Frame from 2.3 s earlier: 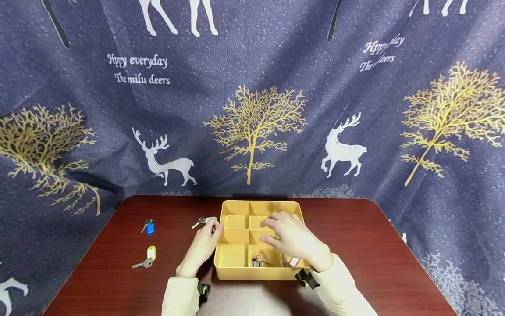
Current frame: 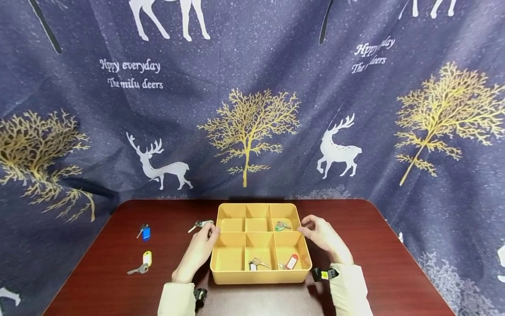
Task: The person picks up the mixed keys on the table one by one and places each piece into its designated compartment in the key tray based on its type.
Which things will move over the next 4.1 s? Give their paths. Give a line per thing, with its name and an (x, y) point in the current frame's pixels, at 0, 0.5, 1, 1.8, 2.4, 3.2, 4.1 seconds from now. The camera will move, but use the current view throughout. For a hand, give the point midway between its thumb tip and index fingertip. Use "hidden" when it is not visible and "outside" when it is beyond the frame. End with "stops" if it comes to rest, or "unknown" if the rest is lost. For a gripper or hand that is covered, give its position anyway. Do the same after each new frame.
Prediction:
left hand: (216, 232) (215, 232) (215, 233) (216, 232) (203, 230) (147, 239) (143, 264)

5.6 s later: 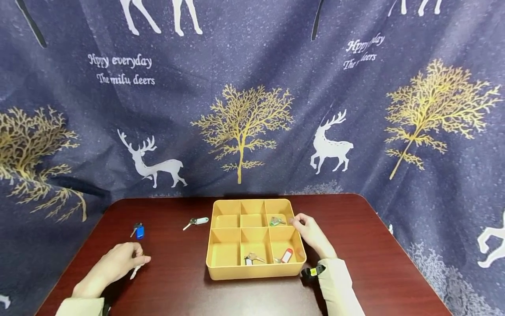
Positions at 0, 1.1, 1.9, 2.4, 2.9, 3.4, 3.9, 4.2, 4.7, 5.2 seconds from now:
key with yellow tag: (138, 266) (203, 226) (233, 219) (250, 217) (259, 220) (259, 219) (257, 219) (255, 221) (252, 225) (252, 225)
left hand: (142, 262) (208, 221) (239, 214) (256, 214) (256, 220) (252, 217) (256, 219) (262, 214) (252, 196) (217, 201)

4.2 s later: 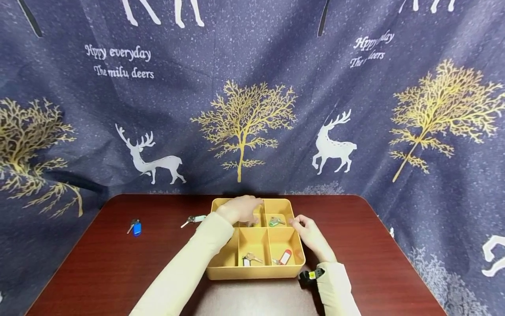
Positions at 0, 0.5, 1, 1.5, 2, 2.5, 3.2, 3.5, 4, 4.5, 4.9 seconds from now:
left hand: (261, 214) (252, 196) (216, 200) (179, 203) (149, 210) (138, 217) (131, 229) (130, 231) (131, 233) (131, 233) (134, 231)

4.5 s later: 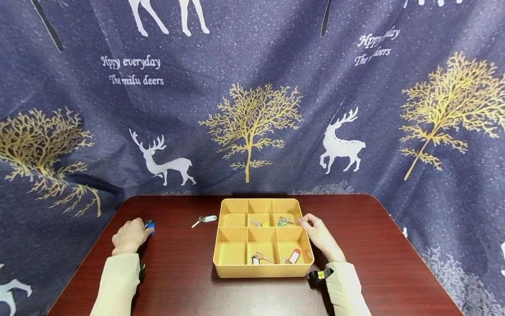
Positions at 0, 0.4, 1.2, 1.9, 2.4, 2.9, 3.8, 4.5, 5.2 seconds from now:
key with blue tag: (150, 226) (150, 224) (150, 224) (150, 224) (150, 224) (151, 225) (156, 224) (161, 224) (183, 204)
left hand: (145, 232) (148, 229) (145, 231) (140, 223) (144, 225) (143, 227) (147, 228) (155, 226) (174, 209)

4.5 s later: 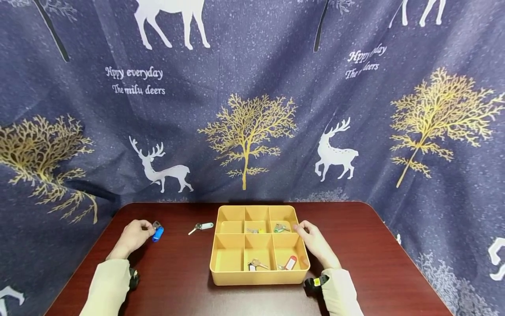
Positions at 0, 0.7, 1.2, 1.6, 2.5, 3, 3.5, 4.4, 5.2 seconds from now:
key with blue tag: (158, 230) (181, 210) (203, 218) (219, 230) (237, 259) stops
left hand: (151, 232) (172, 215) (193, 223) (210, 235) (232, 255) (231, 263) (232, 263) (236, 252) (204, 231)

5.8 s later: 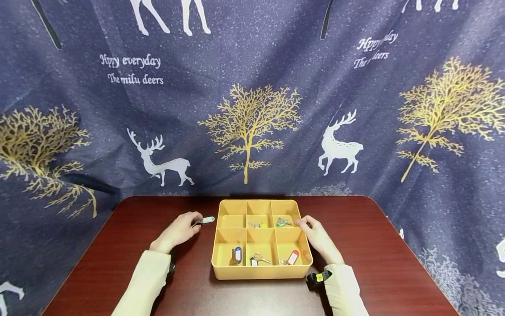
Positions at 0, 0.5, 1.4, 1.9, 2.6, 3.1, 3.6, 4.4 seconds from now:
key with pale teal tag: (204, 220) (203, 220) (203, 219) (196, 220) (199, 219) (211, 212) (230, 210) (235, 220)
left hand: (199, 224) (198, 222) (199, 221) (195, 226) (195, 219) (207, 214) (227, 211) (234, 219)

